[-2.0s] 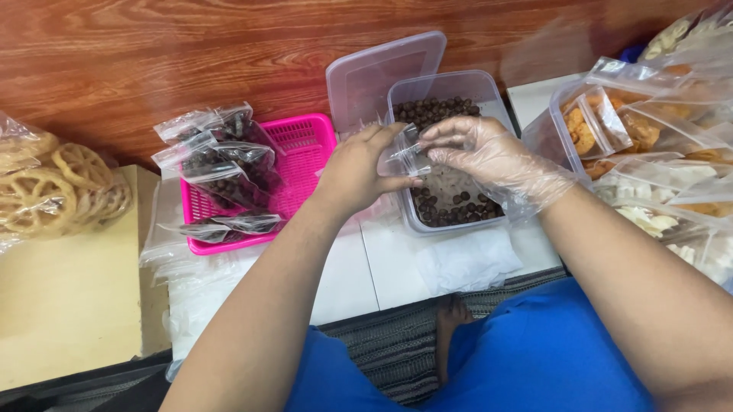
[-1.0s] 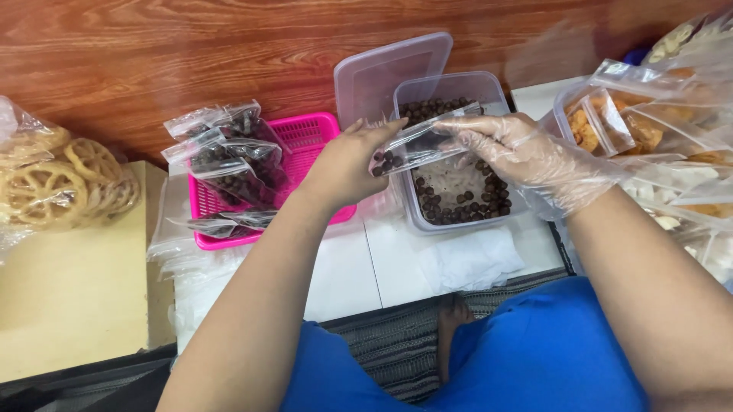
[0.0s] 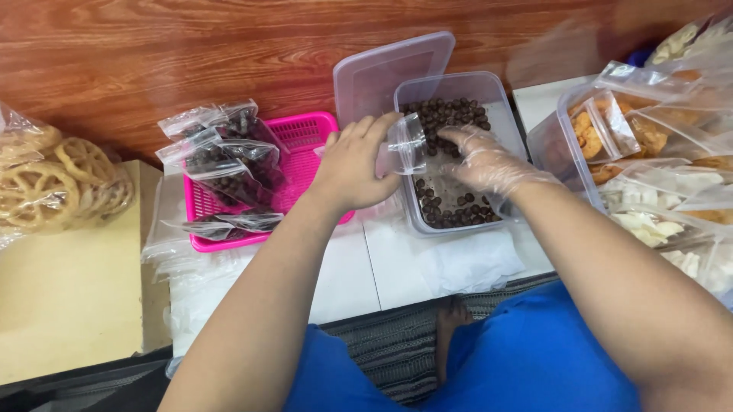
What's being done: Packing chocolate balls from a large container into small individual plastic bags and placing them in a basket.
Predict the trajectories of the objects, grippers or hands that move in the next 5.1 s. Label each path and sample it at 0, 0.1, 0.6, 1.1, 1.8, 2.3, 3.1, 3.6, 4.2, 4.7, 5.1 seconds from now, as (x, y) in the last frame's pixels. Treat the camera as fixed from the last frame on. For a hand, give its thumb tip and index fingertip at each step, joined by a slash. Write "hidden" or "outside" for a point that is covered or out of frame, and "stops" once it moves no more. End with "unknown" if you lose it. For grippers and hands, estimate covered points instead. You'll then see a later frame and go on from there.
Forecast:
small clear zip bag: (400, 149) (399, 148) (397, 159) (399, 164) (403, 163) stops
left hand: (392, 177)/(398, 116) (394, 181)/(400, 119) (413, 191)/(401, 130) (413, 194)/(400, 143) (422, 191)/(406, 147) (421, 187)/(403, 143) (419, 191)/(406, 138) stops
right hand: (443, 170)/(438, 132) (437, 171)/(432, 134) (432, 183)/(428, 162) (439, 183)/(437, 170) (420, 168)/(417, 138) (435, 164)/(429, 145) (441, 156)/(436, 139) (425, 152)/(423, 133) (428, 132)/(450, 103) (413, 162)/(402, 137) (428, 185)/(415, 167)

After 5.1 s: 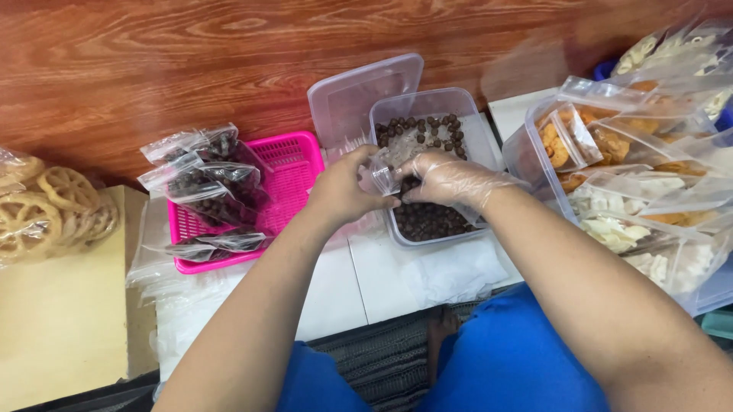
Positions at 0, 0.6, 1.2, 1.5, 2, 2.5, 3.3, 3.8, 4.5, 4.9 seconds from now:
right hand: (404, 200)/(391, 183) (409, 209)/(401, 191) (408, 203)/(402, 192) (412, 200)/(404, 187) (413, 169)/(412, 152) (393, 170)/(389, 150) (404, 198)/(400, 188) (407, 200)/(403, 190) (398, 174)/(400, 156) (398, 162)/(396, 147)

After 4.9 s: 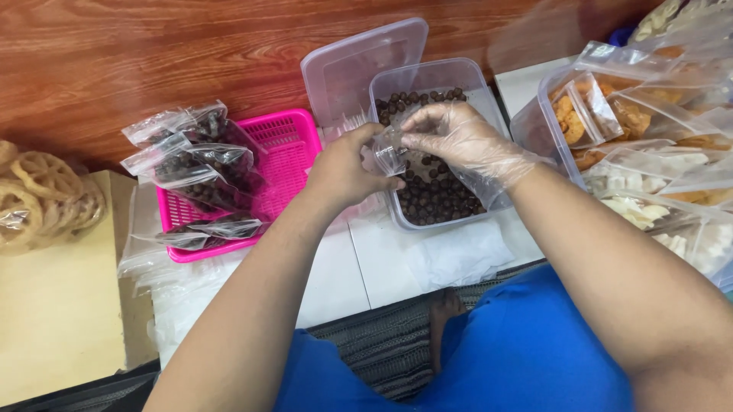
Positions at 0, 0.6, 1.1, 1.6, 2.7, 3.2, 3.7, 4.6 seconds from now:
right hand: (401, 141)/(398, 124) (404, 174)/(402, 160) (406, 188)/(404, 173) (407, 139)/(407, 124) (399, 157)/(394, 133) (401, 155)/(395, 134) (405, 173)/(394, 154) (397, 149)/(395, 128)

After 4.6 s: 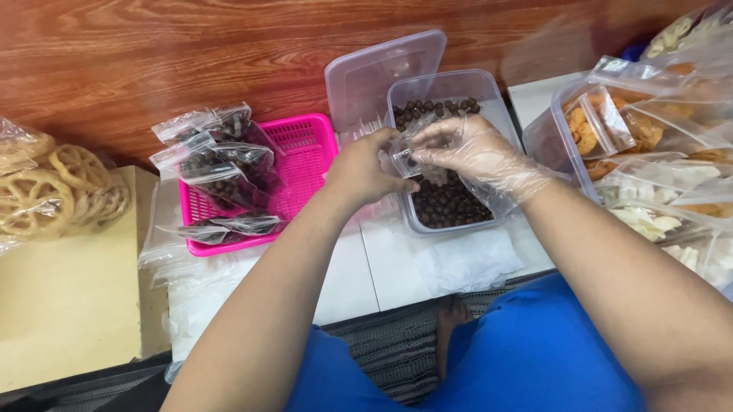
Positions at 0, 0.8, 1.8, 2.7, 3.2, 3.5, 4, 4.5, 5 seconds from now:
right hand: (414, 153)/(412, 133) (434, 177)/(426, 167) (441, 160)/(431, 145) (413, 163)/(402, 135) (421, 154)/(405, 127) (426, 156)/(403, 117) (435, 178)/(420, 154) (432, 181)/(425, 170) (420, 164)/(407, 138)

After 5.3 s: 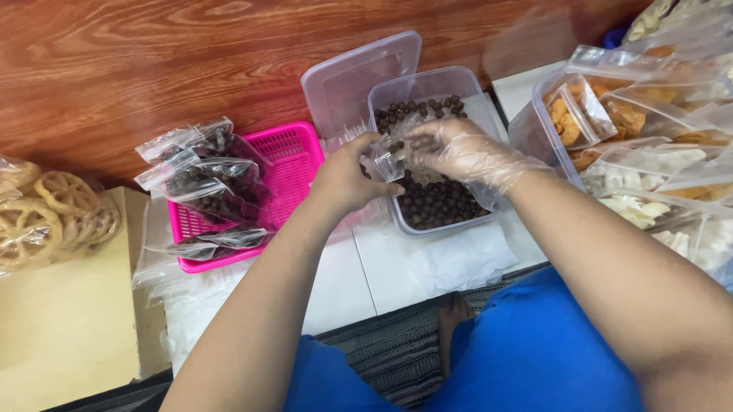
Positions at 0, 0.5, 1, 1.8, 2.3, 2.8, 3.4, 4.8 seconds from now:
left hand: (397, 193)/(383, 140) (398, 193)/(381, 140) (395, 192)/(382, 141) (396, 194)/(384, 141) (396, 194)/(385, 141) (396, 194)/(384, 141) (396, 195)/(383, 144) (353, 186)/(356, 145)
right hand: (415, 162)/(406, 134) (405, 182)/(402, 168) (409, 176)/(406, 163) (395, 159)/(385, 138) (409, 181)/(395, 156) (407, 179)/(403, 164) (404, 140)/(405, 119) (402, 181)/(384, 144)

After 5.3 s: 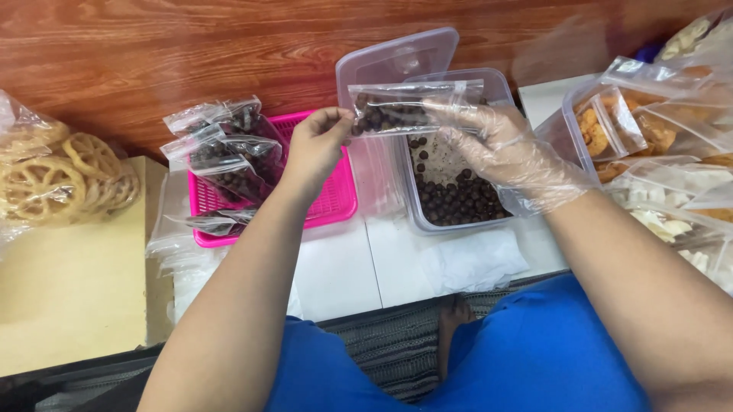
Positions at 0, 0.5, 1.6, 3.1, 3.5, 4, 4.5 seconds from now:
small clear zip bag: (415, 110) (416, 123) (425, 125) (417, 117) (420, 116) (413, 137) (411, 139)
left hand: (351, 116)/(352, 114) (360, 124)/(360, 123) (381, 145)/(373, 142) (376, 136)/(367, 117) (368, 126)/(370, 109) (377, 186)/(372, 129) (381, 184)/(375, 117)
right hand: (437, 128)/(423, 104) (433, 142)/(418, 124) (449, 109)/(439, 113) (455, 125)/(439, 109) (458, 114)/(442, 96) (440, 127)/(423, 116) (434, 137)/(415, 123)

